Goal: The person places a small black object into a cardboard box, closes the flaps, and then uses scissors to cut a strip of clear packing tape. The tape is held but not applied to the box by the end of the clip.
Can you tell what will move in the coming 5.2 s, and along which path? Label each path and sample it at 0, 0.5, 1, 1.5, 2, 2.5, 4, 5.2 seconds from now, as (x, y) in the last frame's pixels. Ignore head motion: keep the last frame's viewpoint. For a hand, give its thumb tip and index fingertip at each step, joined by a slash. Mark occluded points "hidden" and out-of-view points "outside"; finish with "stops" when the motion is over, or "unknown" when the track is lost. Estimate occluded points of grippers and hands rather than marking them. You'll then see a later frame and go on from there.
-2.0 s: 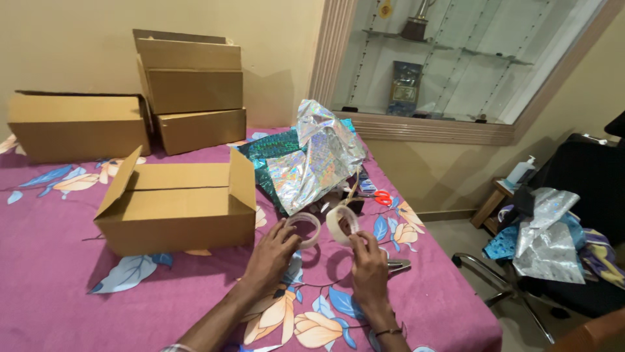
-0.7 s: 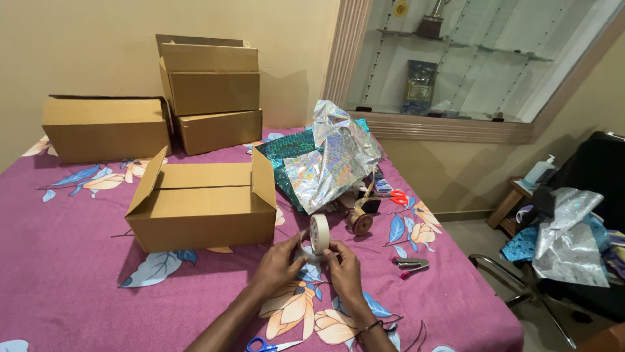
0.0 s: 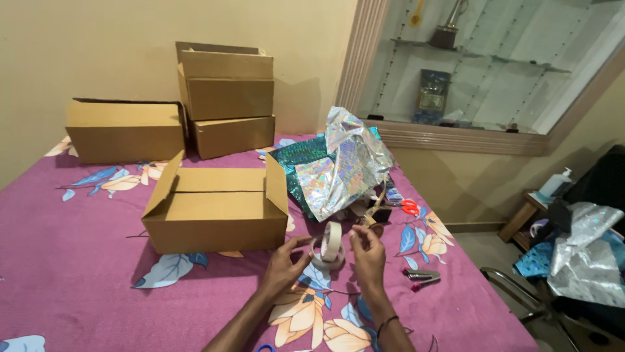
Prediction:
whitish tape roll: (331, 242) (331, 242) (331, 242) (332, 241) (330, 240) (315, 243) (252, 250) (194, 261)
left hand: (314, 254)/(310, 239) (293, 253)/(297, 243) (289, 253)/(292, 242) (286, 256)/(289, 244) (206, 195)/(175, 171) (200, 218)/(180, 195) (178, 218)/(173, 204) (189, 220)/(189, 239)
right hand: (352, 234)/(352, 229) (336, 220)/(338, 210) (343, 221)/(349, 209) (341, 221)/(339, 221) (338, 219)/(338, 218) (325, 219)/(323, 219) (256, 214)/(263, 214) (200, 224)/(208, 226)

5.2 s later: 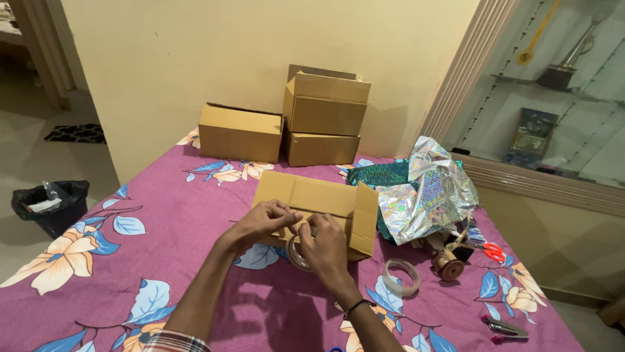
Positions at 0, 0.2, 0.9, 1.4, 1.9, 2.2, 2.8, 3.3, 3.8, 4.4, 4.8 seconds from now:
whitish tape roll: (297, 252) (298, 254) (295, 252) (335, 226) (378, 202) (336, 213) (317, 213) stops
left hand: (299, 217)/(293, 233) (297, 220)/(292, 227) (284, 218)/(283, 224) (277, 205)/(280, 209) (291, 205)/(291, 201) (291, 204)/(291, 210) (293, 212)/(299, 206) (300, 215)/(299, 200) (299, 210)/(298, 198) (309, 213)/(306, 202) (310, 217)/(308, 208)
right hand: (305, 222)/(309, 226) (304, 224)/(308, 226) (304, 246)/(298, 243) (348, 232)/(341, 237) (408, 204)/(394, 209) (364, 212)/(351, 221) (327, 220)/(316, 213) (328, 223)/(319, 211) (325, 229)/(317, 222) (328, 235)/(320, 224) (326, 238)/(319, 226)

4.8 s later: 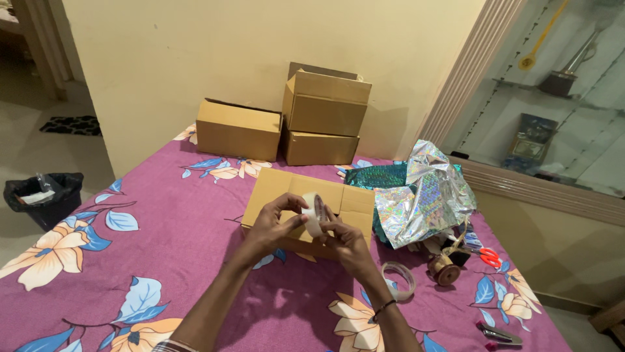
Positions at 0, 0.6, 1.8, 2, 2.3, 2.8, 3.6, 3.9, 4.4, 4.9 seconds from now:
left hand: (307, 218)/(306, 209) (309, 219)/(304, 209) (305, 216)/(317, 212) (306, 215)/(315, 214) (306, 218)/(315, 213) (308, 216)/(321, 216) (313, 226)/(326, 221) (305, 217)/(321, 224) (307, 218)/(319, 222) (314, 230)/(314, 205)
right hand: (323, 239)/(316, 227) (325, 238)/(316, 229) (326, 240)/(318, 233) (326, 242)/(321, 234) (327, 241)/(321, 232) (328, 239)/(323, 231) (327, 236)/(323, 211) (327, 237)/(322, 216) (327, 237)/(325, 212) (325, 232)/(320, 222)

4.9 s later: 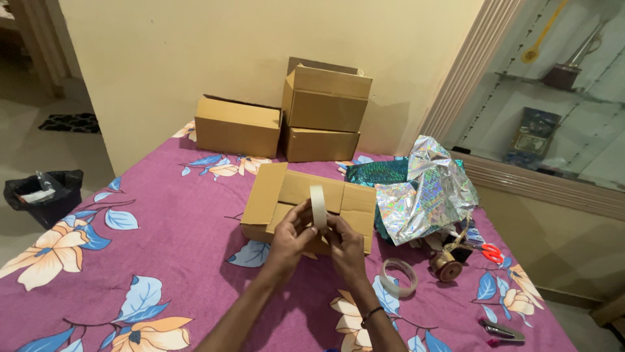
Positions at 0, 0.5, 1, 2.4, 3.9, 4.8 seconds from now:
left hand: (315, 227)/(316, 201) (318, 238)/(308, 218) (315, 232)/(311, 220) (317, 226)/(313, 224) (318, 226)/(316, 216) (317, 227)/(319, 215)

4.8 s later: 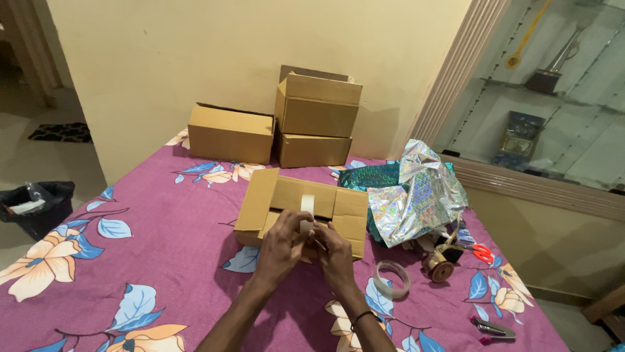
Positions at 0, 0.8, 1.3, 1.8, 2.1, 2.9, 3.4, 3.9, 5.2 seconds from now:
left hand: (310, 233)/(311, 220) (309, 234)/(312, 221) (308, 234)/(310, 220) (309, 234)/(313, 223) (308, 235)/(308, 225) (307, 237)/(310, 229) (312, 227)/(310, 227) (305, 223)/(312, 227) (301, 223)/(315, 231)

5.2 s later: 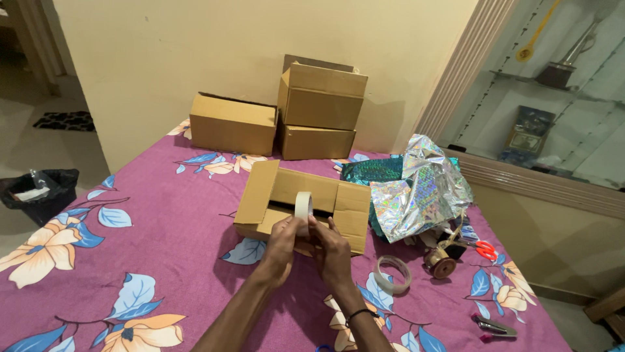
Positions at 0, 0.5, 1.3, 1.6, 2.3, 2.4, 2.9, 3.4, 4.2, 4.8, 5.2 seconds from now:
whitish tape roll: (304, 211) (303, 211) (310, 209) (313, 206) (315, 208) (316, 208) (314, 209) (313, 208) (299, 205) (258, 205) (288, 293)
left hand: (301, 217)/(314, 225) (300, 219)/(313, 224) (312, 231)/(314, 216) (316, 227)/(316, 212) (321, 226)/(319, 214) (321, 226)/(320, 217) (320, 228)/(321, 217) (319, 229)/(319, 218) (309, 222)/(304, 214) (277, 223)/(266, 216) (290, 308)/(291, 293)
right hand: (314, 243)/(309, 214) (314, 243)/(309, 214) (319, 233)/(325, 219) (327, 227)/(326, 221) (329, 224)/(332, 222) (330, 224)/(332, 222) (328, 222)/(328, 222) (327, 224)/(328, 224) (319, 230)/(320, 229) (364, 272)/(365, 267) (396, 269)/(393, 254)

